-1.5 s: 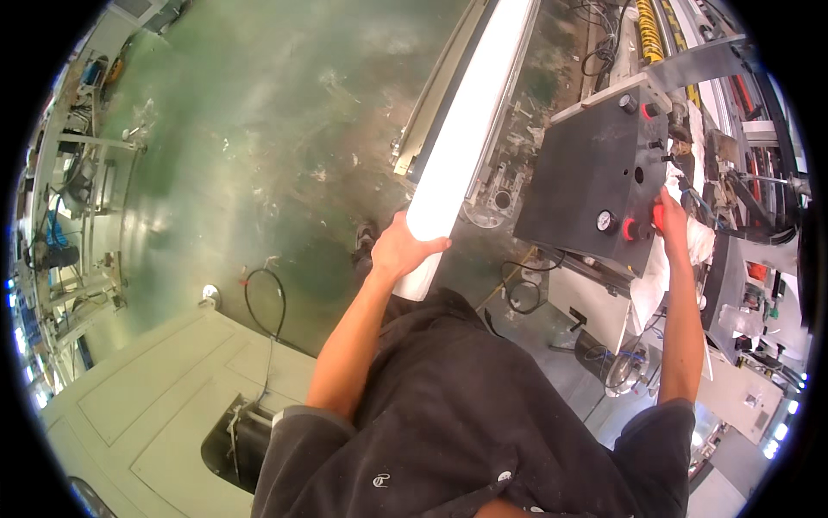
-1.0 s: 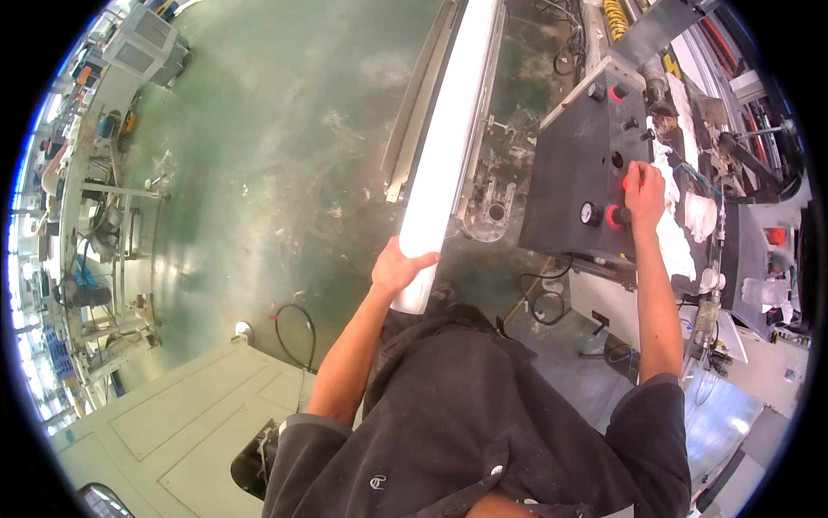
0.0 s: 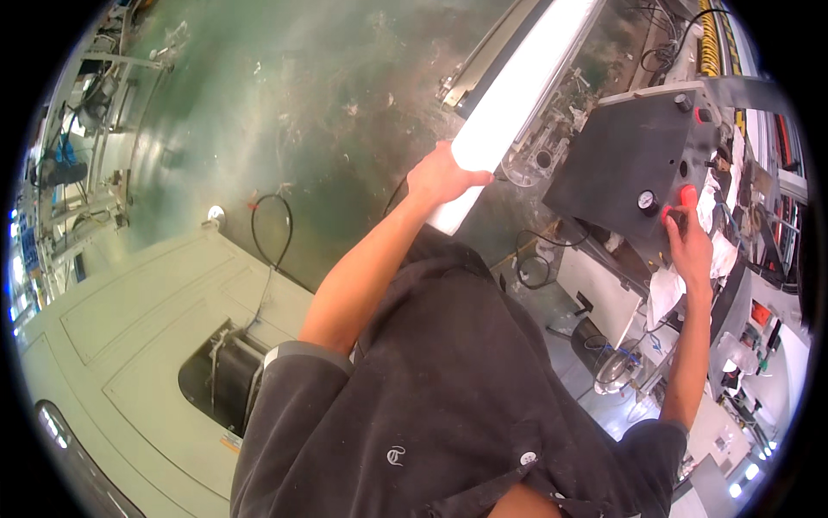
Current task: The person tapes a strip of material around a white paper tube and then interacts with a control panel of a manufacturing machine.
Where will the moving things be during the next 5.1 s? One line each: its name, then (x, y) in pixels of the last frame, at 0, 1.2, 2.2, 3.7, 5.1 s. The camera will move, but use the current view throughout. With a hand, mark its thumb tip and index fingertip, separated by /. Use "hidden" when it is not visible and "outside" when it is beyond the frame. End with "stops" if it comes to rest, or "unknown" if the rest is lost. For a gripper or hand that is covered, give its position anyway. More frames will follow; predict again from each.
long white paper roll: (515, 93) (521, 101) (531, 48) (519, 61) (536, 67)
red tape measure: (687, 196) (687, 196) (687, 196) (684, 199) (529, 219)
left hand: (486, 180)/(456, 157) (492, 179)/(452, 156) (477, 177)/(451, 159) (450, 215)/(421, 193) (422, 192)/(418, 194)
right hand: (671, 218)/(679, 209) (674, 210)/(694, 188) (654, 201)/(674, 208) (681, 196)/(691, 188) (527, 222)/(520, 227)

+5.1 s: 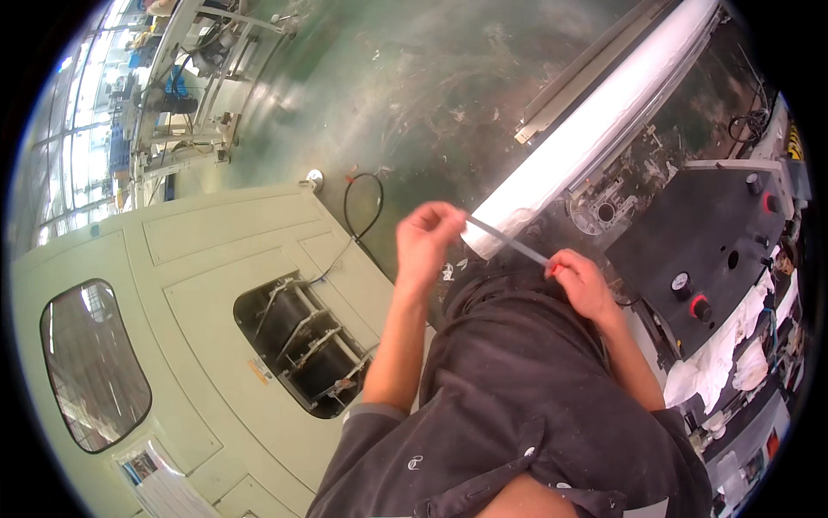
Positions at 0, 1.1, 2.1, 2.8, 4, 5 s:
long white paper roll: (602, 119) (590, 140) (572, 147) stops
red tape measure: (554, 267) (536, 238) (530, 234) (529, 233) (529, 230) (523, 241)
left hand: (465, 218)/(462, 218) (538, 244)/(539, 233) (522, 256)/(508, 241) (503, 221)/(495, 218) (496, 209)/(489, 206) (477, 217)/(468, 201)
right hand: (557, 269)/(552, 272) (527, 243)/(533, 241) (524, 235)/(519, 244) (524, 232)/(522, 228) (521, 228)/(525, 228) (508, 235)/(513, 231)

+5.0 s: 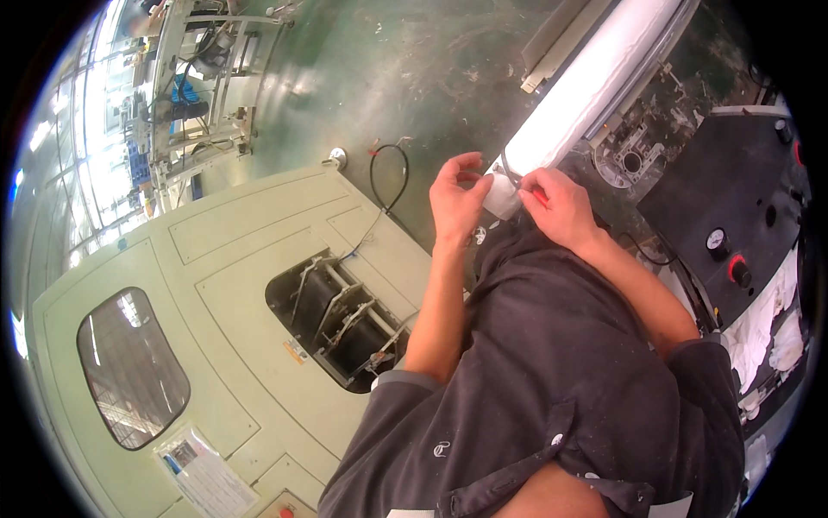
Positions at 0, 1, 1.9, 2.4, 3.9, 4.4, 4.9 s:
red tape measure: (540, 197) (504, 190) (476, 201) (541, 193) (563, 179) (562, 178) (563, 192)
left hand: (491, 175)/(480, 159) (494, 176)/(492, 168) (502, 179)/(499, 165) (508, 169)/(509, 157) (520, 144)/(516, 146) stops
right hand: (526, 191)/(531, 187) (503, 193)/(508, 190) (472, 207)/(476, 205) (532, 195)/(536, 193) (549, 175)/(552, 179) stops

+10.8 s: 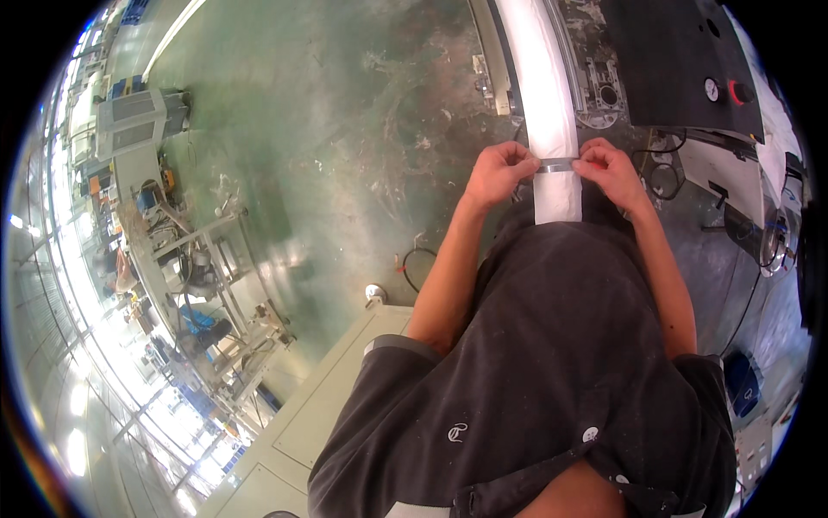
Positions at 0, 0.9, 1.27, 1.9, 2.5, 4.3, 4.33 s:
long white paper roll: (546, 85) (546, 85) (546, 85) (546, 85) (546, 85) (500, 196) (485, 190)
red tape measure: (596, 163) (596, 167) (597, 164) (597, 171) (746, 184) hidden hidden
left hand: (535, 163)/(532, 165) (535, 164)/(531, 165) (535, 162)/(531, 163) (523, 155)/(519, 153) (532, 167)/(491, 145) (490, 408)/(494, 394) (491, 401)/(495, 387)
right hand: (577, 166)/(582, 168) (577, 169)/(584, 170) (576, 166)/(584, 170) (578, 173)/(589, 170) (750, 168)/(734, 169) unknown

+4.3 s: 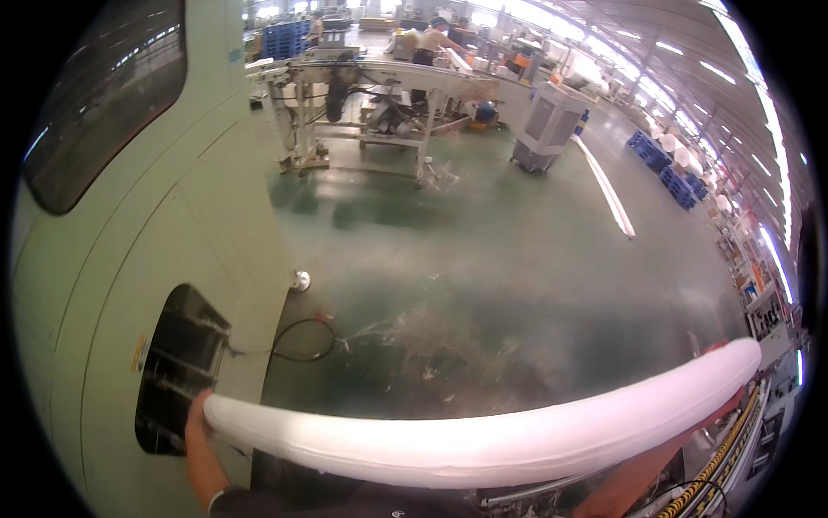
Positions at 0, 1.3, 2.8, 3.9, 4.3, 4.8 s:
long white paper roll: (485, 452) (595, 254) stops
left hand: (204, 389)/(217, 396) (608, 350)/(609, 365) outside outside stops
right hand: (730, 397)/(737, 347) (466, 484)/(460, 479) unknown

